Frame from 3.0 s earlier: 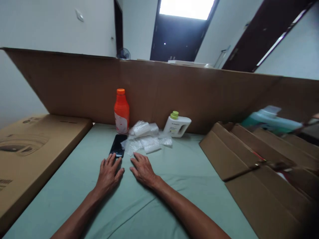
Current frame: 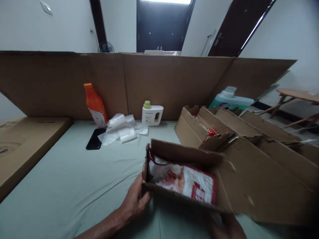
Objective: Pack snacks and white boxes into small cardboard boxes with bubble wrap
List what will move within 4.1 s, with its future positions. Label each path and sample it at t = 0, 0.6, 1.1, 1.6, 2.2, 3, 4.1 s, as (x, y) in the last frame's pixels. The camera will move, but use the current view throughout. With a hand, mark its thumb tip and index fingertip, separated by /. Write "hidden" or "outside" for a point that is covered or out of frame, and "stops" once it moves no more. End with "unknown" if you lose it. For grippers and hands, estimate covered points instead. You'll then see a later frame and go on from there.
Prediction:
small cardboard box with white and red snack bag: (184, 181) (159, 136) (158, 135) (151, 134) (151, 134) (151, 134) (147, 133)
long bubble wrap strip: (117, 121) (117, 121) (105, 113) (109, 174) (120, 189) (147, 189) (143, 178)
left hand: (152, 188)/(152, 168) (123, 147)/(124, 138) (105, 121)/(107, 119) (96, 183)/(107, 176) (109, 187)/(105, 163) (107, 180)/(109, 179) (129, 149)/(127, 135)
right hand: (203, 208)/(203, 195) (166, 152)/(168, 149) (166, 151)/(168, 148) (169, 173)/(168, 164) (124, 176)/(121, 173) (180, 176)/(175, 177) (165, 150)/(168, 143)

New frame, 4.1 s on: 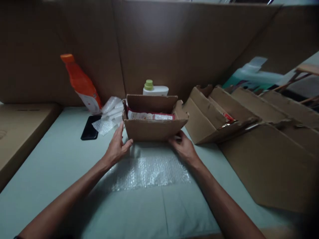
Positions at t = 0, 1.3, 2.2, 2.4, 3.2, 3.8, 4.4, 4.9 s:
long bubble wrap strip: (149, 173) (150, 225) (142, 194) (138, 199) (135, 202) (131, 201) (172, 198) (179, 108)
left hand: (131, 141)/(127, 124) (125, 160)/(129, 154) (131, 207)/(131, 182) outside/(134, 209) (127, 212)/(131, 196) (119, 210)/(119, 190) (137, 149)/(139, 127) (136, 136)/(143, 135)
right hand: (172, 141)/(174, 132) outside/(171, 229) (160, 233)/(149, 221) (155, 230)/(144, 226) (151, 223)/(144, 209) (140, 201)/(137, 185) (181, 198)/(178, 196) (192, 114)/(190, 112)

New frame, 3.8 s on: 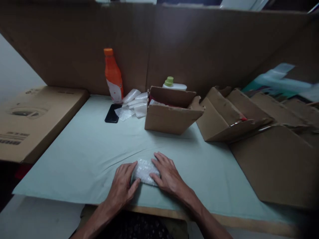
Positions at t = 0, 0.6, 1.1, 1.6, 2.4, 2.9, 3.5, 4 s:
small cardboard box with white and red snack bag: (171, 112) (171, 112) (174, 115) (174, 111) (144, 151) (133, 148) (132, 141) (120, 138)
long bubble wrap strip: (147, 172) (183, 172) (199, 100) (176, 108) (145, 157) (134, 151) (137, 144) (128, 139)
left hand: (136, 177)/(137, 163) (159, 129)/(165, 110) (158, 120)/(164, 119) (156, 112)/(162, 101) (120, 171)/(117, 158) (114, 166)/(108, 155) (119, 166)/(110, 151) (106, 165)/(97, 137)
right hand: (153, 175)/(151, 164) (191, 174)/(189, 171) (211, 104)/(209, 104) (191, 101)/(188, 99) (169, 164)/(168, 150) (154, 164)/(157, 153) (153, 154)/(155, 147) (141, 147)/(144, 140)

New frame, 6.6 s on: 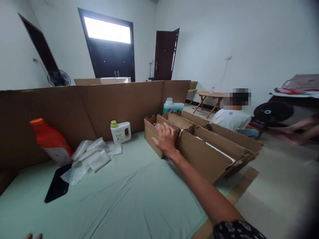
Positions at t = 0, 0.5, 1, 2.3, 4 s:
small cardboard box with red cracker bag: (159, 135) (127, 183) (118, 188) (127, 151) (107, 155)
bubble wrap sheet: hidden hidden hidden (78, 153) (85, 229)
right hand: (151, 139)/(152, 131) (157, 176)/(152, 163) (143, 189)/(141, 178) (140, 165)/(142, 161) (127, 201)/(126, 194)

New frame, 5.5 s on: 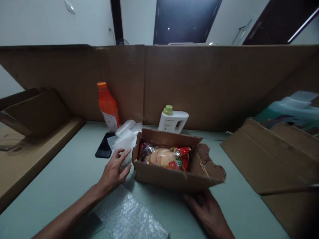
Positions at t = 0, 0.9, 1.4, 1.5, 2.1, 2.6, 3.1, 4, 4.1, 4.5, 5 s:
small cardboard box with red cracker bag: (172, 163) (169, 162) (152, 162) (150, 155) stops
bubble wrap sheet: (131, 216) (131, 216) (131, 216) (131, 216) outside outside outside outside outside outside outside
left hand: (126, 167)/(128, 152) (133, 172)/(136, 155) unknown
right hand: (186, 191)/(188, 181) (183, 190)/(185, 184) (173, 184)/(172, 176) (171, 176)/(171, 171) outside outside/(148, 221) outside outside outside outside outside

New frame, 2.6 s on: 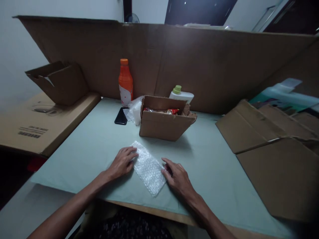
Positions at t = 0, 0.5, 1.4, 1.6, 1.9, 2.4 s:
bubble wrap sheet: (149, 167) (156, 181) (152, 173) (151, 175) (153, 168) (165, 181)
left hand: (132, 161)/(139, 156) (140, 209)/(152, 191) (146, 196)/(151, 179) (144, 194)/(153, 182) (144, 175)/(142, 159) (157, 188)/(152, 161)
right hand: (164, 170)/(160, 161) (175, 220)/(165, 205) (161, 190)/(154, 185) (162, 193)/(155, 185) (162, 182)/(156, 173) (170, 191)/(164, 177)

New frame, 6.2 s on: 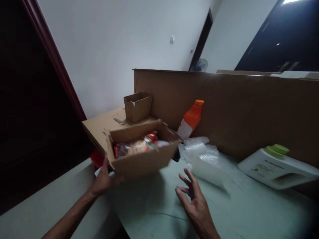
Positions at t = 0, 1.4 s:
small cardboard box with red cracker bag: (141, 151) (127, 127)
left hand: (124, 175)/(116, 153) (145, 193)/(150, 178)
right hand: (179, 187)/(185, 170) (161, 213)/(157, 206)

